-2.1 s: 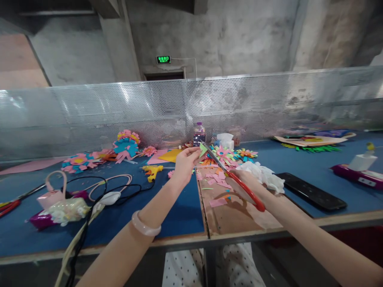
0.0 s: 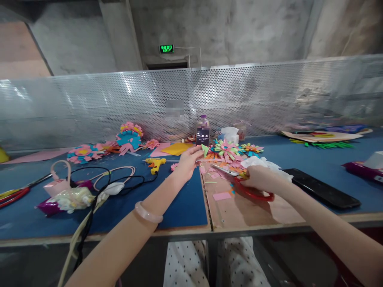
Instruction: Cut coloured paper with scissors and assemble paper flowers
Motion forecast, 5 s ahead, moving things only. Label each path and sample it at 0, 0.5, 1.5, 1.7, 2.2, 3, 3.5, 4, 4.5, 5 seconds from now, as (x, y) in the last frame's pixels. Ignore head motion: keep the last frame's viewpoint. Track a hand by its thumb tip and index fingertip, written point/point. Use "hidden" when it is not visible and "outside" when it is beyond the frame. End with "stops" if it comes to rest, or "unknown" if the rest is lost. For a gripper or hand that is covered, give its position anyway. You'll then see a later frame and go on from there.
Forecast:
small light green paper piece: (205, 149) (201, 147) (202, 150) (203, 150) (203, 152) (205, 154) (205, 154) (202, 154) (205, 157) (206, 158)
left hand: (205, 151)/(203, 146) (201, 151)/(199, 149) (203, 150)/(200, 152) (203, 151)/(201, 151) (204, 151)/(203, 151) (206, 153)/(204, 153) (206, 153)/(205, 154) (202, 150)/(204, 152) (207, 160)/(209, 155) (205, 160)/(207, 155)
right hand: (241, 181)/(251, 184) (205, 149)/(202, 143) (205, 151)/(204, 153) (207, 151)/(205, 151) (207, 154)/(206, 154) (208, 154)/(207, 157) (209, 155)/(208, 156) (206, 155)/(204, 157) (208, 159)/(207, 160) (210, 156)/(210, 159)

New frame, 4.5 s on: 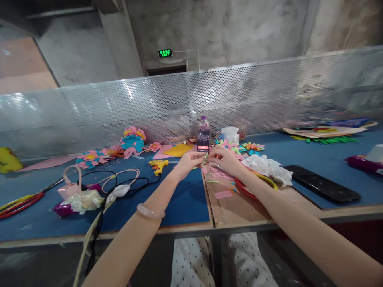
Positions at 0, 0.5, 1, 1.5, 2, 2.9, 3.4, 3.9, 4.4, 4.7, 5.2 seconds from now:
left hand: (208, 160)/(209, 155) (206, 160)/(208, 155) (206, 163)/(208, 157) (207, 163)/(207, 160) (208, 167)/(208, 164) stops

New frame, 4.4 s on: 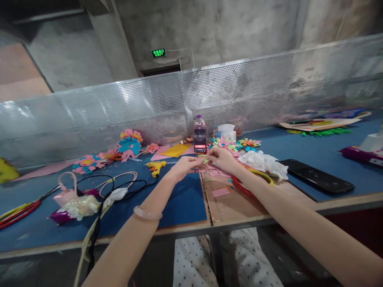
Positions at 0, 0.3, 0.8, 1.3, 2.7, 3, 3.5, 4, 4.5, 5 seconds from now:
right hand: (207, 157)/(208, 158) (207, 157)/(208, 158) (206, 157)/(208, 158) (207, 157)/(208, 158) (205, 160)/(206, 160) (206, 159)/(208, 156) (206, 158)/(209, 155) (206, 158)/(209, 155) (206, 157)/(212, 153) (207, 155)/(213, 150)

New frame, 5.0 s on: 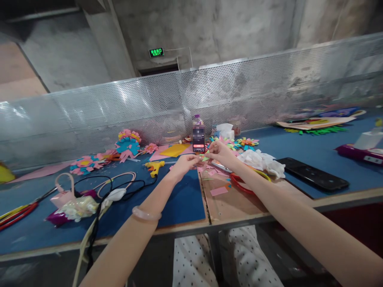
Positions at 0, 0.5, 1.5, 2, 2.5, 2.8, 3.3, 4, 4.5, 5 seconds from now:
right hand: (205, 155)/(211, 150) (206, 153)/(211, 148) (206, 153)/(210, 148) (204, 155)/(209, 149) (205, 156)/(204, 157) stops

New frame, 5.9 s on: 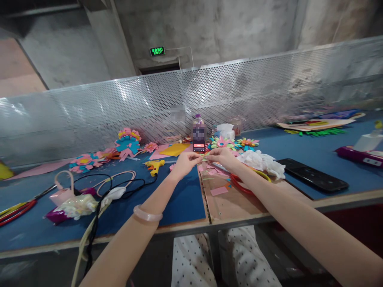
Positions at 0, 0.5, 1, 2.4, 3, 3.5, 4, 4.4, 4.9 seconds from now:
small light green paper piece: (204, 159) (205, 157) (204, 156) (203, 154) stops
left hand: (204, 159)/(204, 160) (203, 158)/(203, 158) (202, 158)/(202, 159) (203, 155)/(202, 154) (201, 153)/(200, 152) (202, 152)/(200, 151) (202, 152)/(200, 150) (201, 153)/(199, 153) (202, 154)/(201, 154)

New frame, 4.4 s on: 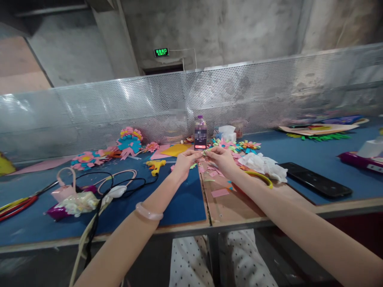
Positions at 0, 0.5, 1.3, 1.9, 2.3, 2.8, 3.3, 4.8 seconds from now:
left hand: (202, 154)/(201, 153) (204, 155)/(203, 155) (207, 158)/(206, 159) (206, 158)/(205, 159) (206, 160)/(205, 160) (206, 158)/(205, 157) (203, 153)/(205, 153) (204, 159)/(208, 163)
right hand: (207, 152)/(208, 154) (208, 153)/(210, 154) (208, 151)/(208, 155) (206, 154)/(208, 157) (207, 153)/(209, 156) (205, 153)/(205, 156) (205, 157)/(203, 158) (206, 157)/(205, 161)

